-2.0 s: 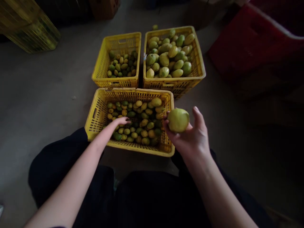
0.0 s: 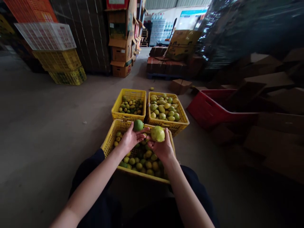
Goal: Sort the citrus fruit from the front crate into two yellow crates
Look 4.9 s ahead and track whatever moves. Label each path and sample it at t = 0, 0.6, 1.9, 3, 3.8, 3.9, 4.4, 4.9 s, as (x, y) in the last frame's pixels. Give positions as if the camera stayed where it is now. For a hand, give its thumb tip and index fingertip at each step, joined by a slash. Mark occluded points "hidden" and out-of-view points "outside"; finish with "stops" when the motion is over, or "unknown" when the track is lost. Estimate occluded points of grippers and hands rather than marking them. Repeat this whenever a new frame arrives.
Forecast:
small dark green citrus fruit: (138, 125) (140, 127) (143, 128) (137, 132) (136, 131) stops
left hand: (133, 122)/(144, 126) (146, 133)/(137, 123) (143, 128)/(143, 123) (134, 126)/(140, 126) (132, 125)/(139, 125) (134, 124)/(138, 125) (131, 123)/(138, 128) (132, 125)/(137, 126)
right hand: (164, 126)/(153, 130) (153, 134)/(165, 127) (162, 129)/(160, 129) (157, 129)/(156, 130) (160, 132)/(155, 130) (159, 132)/(154, 130) (157, 131)/(154, 130) (155, 132)/(153, 129)

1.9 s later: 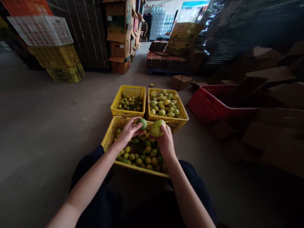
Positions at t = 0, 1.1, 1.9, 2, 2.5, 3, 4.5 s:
large pale yellow citrus fruit: (157, 128) (155, 132) (156, 133) (155, 132) (154, 131) (150, 131) (156, 132)
small dark green citrus fruit: (142, 124) (136, 128) (135, 128) (135, 127) (134, 125) (134, 125) (134, 106)
left hand: (142, 124)/(142, 119) (134, 122)/(139, 122) (131, 121)/(138, 122) (133, 120)/(137, 121) (130, 119)/(137, 124) (131, 121)/(136, 122) (112, 111)/(113, 110)
right hand: (160, 125)/(159, 125) (156, 125)/(156, 126) (159, 128)/(154, 126) (158, 127)/(153, 126) (156, 127)/(153, 126) (154, 128)/(152, 125) (154, 132)/(158, 126)

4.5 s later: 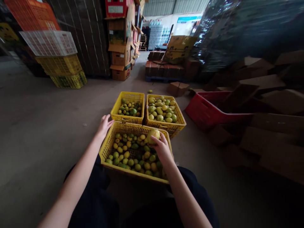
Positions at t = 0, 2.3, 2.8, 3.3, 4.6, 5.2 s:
large green citrus fruit: hidden hidden hidden (130, 144) (187, 140) (165, 143)
left hand: (112, 116)/(113, 115) (116, 142)/(120, 140) (110, 142)/(108, 142) (115, 144)/(114, 143) (149, 155)/(143, 151) (138, 135)/(136, 133)
right hand: (151, 136)/(155, 131) (147, 148)/(150, 148) unknown

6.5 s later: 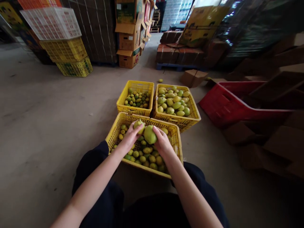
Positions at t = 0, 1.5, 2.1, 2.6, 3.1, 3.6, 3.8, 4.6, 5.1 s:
large green citrus fruit: (150, 134) (156, 135) (155, 133) (156, 133) (156, 135) (154, 131) (154, 131) (157, 125) (155, 124)
small yellow-green citrus fruit: (139, 127) (135, 130) (136, 127) (134, 128) (134, 129) (135, 125) (134, 124) (143, 123) (142, 121)
left hand: (142, 123)/(141, 122) (139, 123)/(138, 124) (133, 119)/(140, 121) (131, 121)/(138, 121) (131, 120)/(136, 121) (131, 122)/(139, 122) (130, 121)/(141, 123) (148, 131)/(141, 120) (137, 118)/(138, 119)
right hand: (152, 126)/(149, 129) (158, 125)/(155, 128) (157, 123)/(152, 127) (158, 124)/(153, 127) (155, 125)/(156, 127) (158, 127)/(154, 125) (158, 125)/(152, 125) (151, 131)/(161, 122) (159, 129)/(161, 123)

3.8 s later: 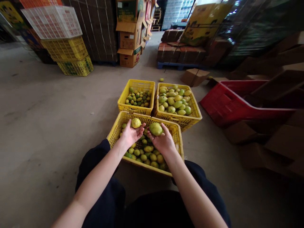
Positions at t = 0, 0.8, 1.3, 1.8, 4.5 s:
large green citrus fruit: (156, 129) (159, 124) (156, 123) (152, 125) (191, 116)
small yellow-green citrus fruit: (136, 123) (144, 122) (143, 119) (140, 124) hidden
left hand: (131, 120)/(142, 122) (149, 130)/(143, 119) (139, 117)/(140, 118) (137, 119)/(140, 119) (130, 133)/(131, 136)
right hand: (159, 123)/(154, 124) (153, 129)/(163, 121) (161, 127)/(163, 121) (157, 125)/(155, 121) unknown

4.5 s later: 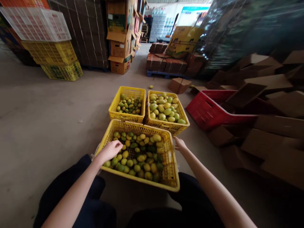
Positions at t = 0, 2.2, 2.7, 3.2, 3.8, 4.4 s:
left hand: (122, 144)/(123, 148) (106, 156)/(105, 153) (107, 158)/(106, 156) (109, 157)/(107, 155) (140, 151)/(138, 142) (152, 156)/(145, 144)

